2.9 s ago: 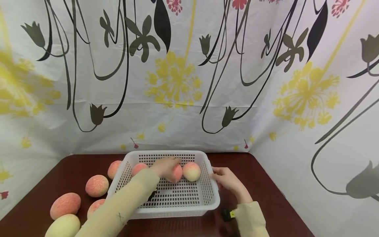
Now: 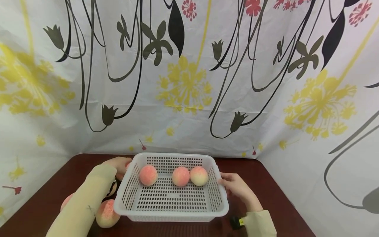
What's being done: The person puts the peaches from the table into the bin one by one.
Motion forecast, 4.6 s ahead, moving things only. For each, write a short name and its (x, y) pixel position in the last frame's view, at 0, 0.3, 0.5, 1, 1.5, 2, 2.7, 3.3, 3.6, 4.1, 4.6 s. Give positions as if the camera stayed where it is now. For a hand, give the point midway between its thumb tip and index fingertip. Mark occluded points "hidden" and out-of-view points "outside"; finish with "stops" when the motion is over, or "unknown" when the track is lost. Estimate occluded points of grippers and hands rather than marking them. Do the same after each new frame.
pink and yellow peach: hidden hidden (124, 166) (119, 158) (119, 151) (129, 147) (144, 150) (167, 164) (175, 169) (187, 177) (200, 185)

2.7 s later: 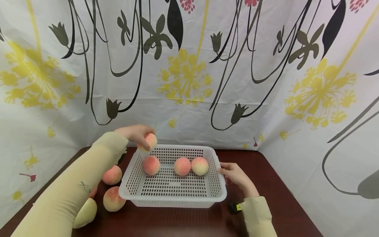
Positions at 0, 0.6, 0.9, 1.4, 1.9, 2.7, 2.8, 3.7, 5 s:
pink and yellow peach: (147, 142) (169, 155) (176, 160) (188, 167) (200, 174) (203, 181) stops
left hand: (156, 142) (177, 156) (184, 159) (195, 167) (205, 176) (210, 182) (210, 182) (210, 183) (207, 177)

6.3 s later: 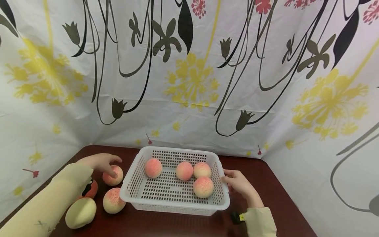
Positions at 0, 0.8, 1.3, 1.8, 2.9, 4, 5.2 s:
pink and yellow peach: (113, 175) (113, 175) (113, 168) (110, 163) (118, 152) (146, 152) (147, 187)
left hand: (122, 170) (121, 175) (121, 166) (118, 160) (126, 148) (155, 154) (153, 189)

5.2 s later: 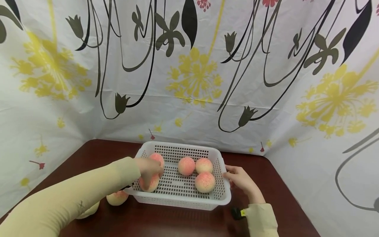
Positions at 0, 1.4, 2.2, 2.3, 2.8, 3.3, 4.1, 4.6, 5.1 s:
oblong pink peach: (90, 183) (90, 183) (90, 183) (90, 183) (88, 183) (87, 177) (140, 143) (171, 162) (172, 181)
left hand: (156, 184) (162, 177) (103, 172) (100, 176) (99, 180) (98, 173) (150, 142) (182, 162) (183, 181)

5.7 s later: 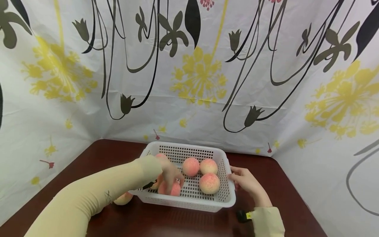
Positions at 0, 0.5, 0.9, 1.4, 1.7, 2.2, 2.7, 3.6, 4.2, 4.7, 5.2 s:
pale yellow peach: (98, 210) (98, 210) (98, 210) (98, 210) (98, 210) (98, 210) (92, 201) (86, 191) (88, 171) (124, 152) (167, 153)
left hand: (177, 193) (175, 192) (179, 188) (146, 159) (116, 171) (102, 190) (105, 195) (98, 188) (101, 169) (133, 151) (177, 153)

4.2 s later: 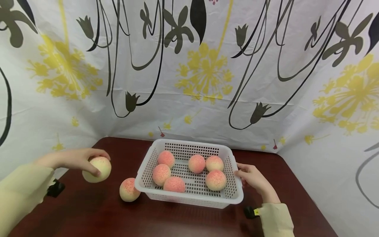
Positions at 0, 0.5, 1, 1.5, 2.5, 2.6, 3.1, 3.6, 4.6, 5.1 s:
pale yellow peach: (97, 169) (131, 150) (175, 151) (182, 161) (180, 170) (181, 171) (182, 172) (181, 171) stops
left hand: (108, 167) (140, 149) (183, 151) (191, 161) (187, 172) (186, 172) (188, 175) (189, 169) (138, 186) (137, 191)

